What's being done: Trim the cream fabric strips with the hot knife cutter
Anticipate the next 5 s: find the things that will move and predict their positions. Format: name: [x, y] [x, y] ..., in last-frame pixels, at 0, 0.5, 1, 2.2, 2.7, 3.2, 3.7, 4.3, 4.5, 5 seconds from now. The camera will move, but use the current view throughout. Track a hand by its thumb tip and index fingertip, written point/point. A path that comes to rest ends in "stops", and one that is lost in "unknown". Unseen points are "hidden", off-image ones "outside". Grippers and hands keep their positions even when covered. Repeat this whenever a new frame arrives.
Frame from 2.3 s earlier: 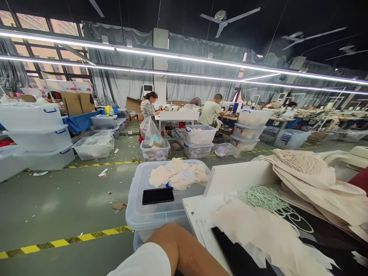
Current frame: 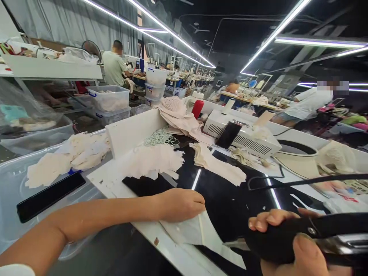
black hot knife cutter: [305, 239] [323, 216] [278, 181] [290, 190] [305, 195] [297, 197] [286, 197] [296, 203] [308, 208] [298, 208]
left hand: [196, 207]/[197, 213] [195, 208]/[202, 210] [197, 210]/[202, 212] [195, 210]/[201, 213] [198, 211]/[203, 214] [196, 218]/[201, 224] stops
right hand: [286, 224]/[298, 213] [279, 202]/[289, 197] [248, 175]/[257, 172] [256, 183]/[263, 178] [263, 185]/[274, 182] [259, 191]/[267, 185] [249, 190]/[260, 186] [257, 196]/[267, 192] [263, 198]/[274, 193] [258, 198]/[269, 193]

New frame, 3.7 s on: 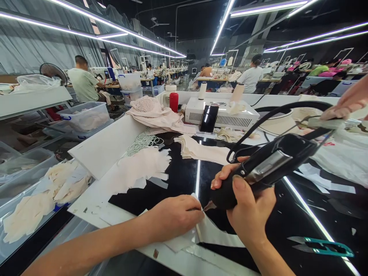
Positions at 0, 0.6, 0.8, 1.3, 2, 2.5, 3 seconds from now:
black hot knife cutter: [262, 169] [271, 172] [281, 174] [274, 176] [347, 209] [353, 218] [316, 199]
cream fabric piece with seam: [197, 232] [196, 232] [196, 231] [197, 229] [195, 222] [193, 222] [191, 221]
left hand: [197, 217]/[199, 219] [196, 217]/[199, 221] [196, 217]/[199, 220] [195, 216]/[199, 220] [208, 230]/[208, 232] [210, 238]/[211, 233] [209, 236]/[213, 233]
right hand: [228, 172]/[238, 164] [236, 177]/[245, 168] [240, 177]/[251, 167] [237, 178]/[247, 169] [283, 206]/[293, 193] [291, 210]/[297, 192] [266, 198]/[274, 183]

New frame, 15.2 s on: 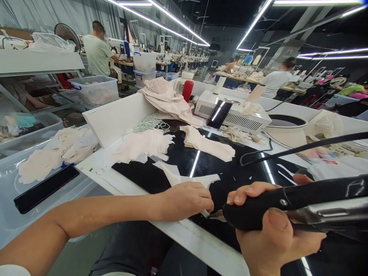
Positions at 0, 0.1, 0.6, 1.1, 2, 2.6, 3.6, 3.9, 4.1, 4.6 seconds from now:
black hot knife cutter: [299, 207] [299, 207] [295, 207] [296, 208] [294, 200] [302, 209] [301, 204] [339, 192] [326, 177] [311, 169]
cream fabric piece with seam: [193, 185] [193, 185] [193, 186] [193, 186] [193, 186] [194, 190] [194, 191] [191, 202] [185, 204] [182, 205]
left hand: [204, 205]/[207, 213] [202, 206]/[205, 212] [201, 206]/[203, 213] [199, 206]/[203, 214] [199, 207]/[204, 215] [191, 204]/[200, 213] [196, 211]/[201, 217] [187, 215]/[197, 228] [203, 203]/[210, 207] [210, 201]/[211, 200]
right hand: [262, 196]/[297, 176] [262, 197]/[297, 175] [265, 198]/[298, 176] [269, 192]/[306, 175] [260, 189]/[293, 172] [267, 195]/[302, 176] [258, 194]/[292, 174] [298, 179]/[343, 173] [285, 167]/[314, 167] [269, 166]/[289, 166]

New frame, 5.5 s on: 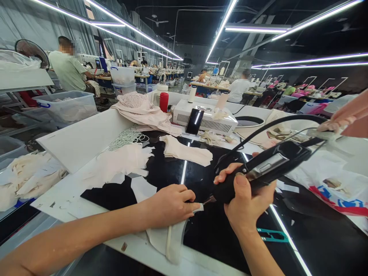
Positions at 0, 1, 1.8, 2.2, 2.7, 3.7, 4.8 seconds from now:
black hot knife cutter: [263, 166] [263, 172] [258, 166] [245, 164] [255, 171] [265, 177] [269, 208]
cream fabric piece with seam: [167, 224] [169, 221] [169, 221] [169, 221] [170, 221] [170, 221] [166, 205]
left hand: [192, 213]/[198, 206] [187, 202]/[195, 202] [182, 204]/[184, 210] [184, 205]/[184, 210] [182, 204]/[185, 210] [182, 204]/[186, 210] [169, 214]/[180, 219]
right hand: [232, 168]/[249, 162] [232, 173]/[252, 161] [227, 167]/[248, 159] [217, 166]/[237, 157] [228, 169]/[250, 158] [231, 176]/[254, 161] [231, 196]/[270, 184]

